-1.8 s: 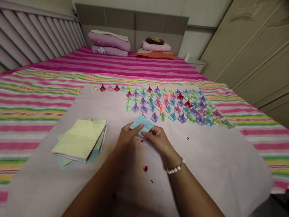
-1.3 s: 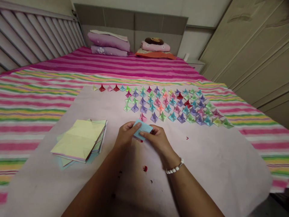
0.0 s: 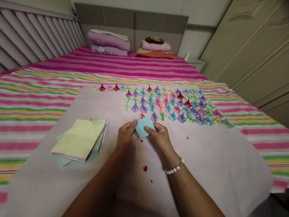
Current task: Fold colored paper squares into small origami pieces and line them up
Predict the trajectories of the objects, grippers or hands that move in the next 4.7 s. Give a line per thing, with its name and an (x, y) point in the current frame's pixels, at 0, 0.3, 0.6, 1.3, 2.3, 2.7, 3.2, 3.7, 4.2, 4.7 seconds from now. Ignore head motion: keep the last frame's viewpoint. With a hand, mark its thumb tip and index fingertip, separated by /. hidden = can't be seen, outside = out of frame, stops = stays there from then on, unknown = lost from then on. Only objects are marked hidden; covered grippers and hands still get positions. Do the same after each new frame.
light blue origami paper: (145, 127) (148, 124) (146, 122) (145, 122) (144, 120) (143, 120) (144, 124) (146, 124) (145, 124) (145, 127)
left hand: (137, 120)/(139, 127) (147, 126)/(145, 130) (141, 122)/(142, 129) (146, 126)/(146, 124) (136, 118)/(142, 122) (143, 124)/(143, 124) (140, 121)/(139, 128) (144, 128)/(140, 124) (146, 129)/(146, 124) (146, 129)/(146, 125)
right hand: (145, 127)/(148, 131) (149, 123)/(152, 128) (150, 123)/(152, 129) (150, 125)/(153, 116) (148, 127)/(146, 126) (149, 127)/(150, 121) (146, 127)/(149, 129) (149, 126)/(151, 128) (147, 127)/(150, 128) (147, 128)/(151, 117)

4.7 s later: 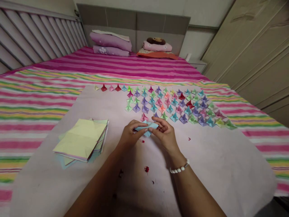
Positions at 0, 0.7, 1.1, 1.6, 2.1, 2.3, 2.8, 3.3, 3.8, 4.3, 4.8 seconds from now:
left hand: (148, 129)/(148, 126) (145, 125)/(144, 125) (144, 123)/(146, 120) (151, 130)/(147, 134) (147, 126)/(146, 128) (147, 126)/(147, 129) (148, 126)/(147, 128) (146, 129)/(144, 120) (149, 128)/(149, 125) (149, 129)/(147, 127) (152, 131)/(149, 134)
right hand: (149, 128)/(153, 118) (151, 126)/(154, 127) (153, 124)/(155, 125) (151, 126)/(151, 126) (153, 123)/(152, 127) (153, 123)/(152, 127) (149, 126)/(149, 126) (149, 128)/(147, 129) (152, 127)/(152, 126) (152, 123)/(151, 127) (151, 124)/(154, 129)

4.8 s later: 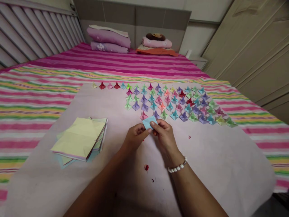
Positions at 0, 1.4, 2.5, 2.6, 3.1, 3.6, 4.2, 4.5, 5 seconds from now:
left hand: (152, 130)/(149, 133) (145, 124)/(142, 119) (147, 126)/(145, 124) (148, 127)/(145, 124) (146, 124)/(137, 116) (148, 127)/(146, 119) (147, 126)/(146, 127) (144, 123)/(144, 125) (146, 123)/(145, 126)

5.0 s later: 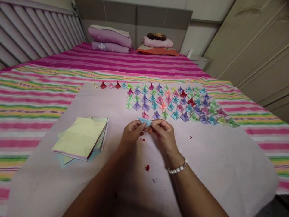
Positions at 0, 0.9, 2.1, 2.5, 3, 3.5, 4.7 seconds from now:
light blue origami paper: (146, 122) (149, 127) (148, 122) (146, 124) (143, 128) (147, 123) (148, 127)
left hand: (147, 123)/(146, 125) (147, 124)/(144, 124) (148, 126)/(149, 124) (146, 124)/(143, 120) (144, 122)/(144, 128) (146, 124)/(143, 121) (146, 125)/(147, 126)
right hand: (152, 123)/(152, 125) (148, 127)/(149, 124) (152, 122)/(150, 126) (145, 127)/(147, 130) (141, 131)/(144, 138) (145, 126)/(146, 130) (150, 128)/(151, 126)

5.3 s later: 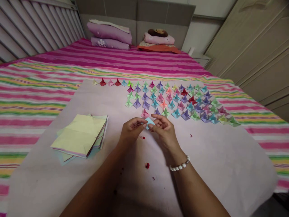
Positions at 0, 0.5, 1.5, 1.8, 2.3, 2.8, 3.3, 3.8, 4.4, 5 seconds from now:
light blue origami paper: (149, 122) (147, 122) (147, 124) (147, 126) (149, 125) (151, 124) (148, 126) (146, 130) stops
left hand: (148, 124)/(147, 123) (148, 126)/(148, 119) (148, 124)/(146, 124) (146, 123)/(145, 124) (144, 120)/(145, 122) (147, 126)/(150, 125) (145, 125)/(147, 124) (144, 128)/(146, 128) (138, 128)/(142, 128) (143, 132)/(146, 131)
right hand: (149, 125)/(152, 116) (149, 124)/(154, 115) (149, 123)/(149, 124) (149, 124)/(149, 125) (152, 121)/(155, 126) (154, 120)/(159, 127) (151, 122)/(151, 120) (148, 127)/(147, 129) (152, 130)/(147, 129) (152, 133)/(146, 131)

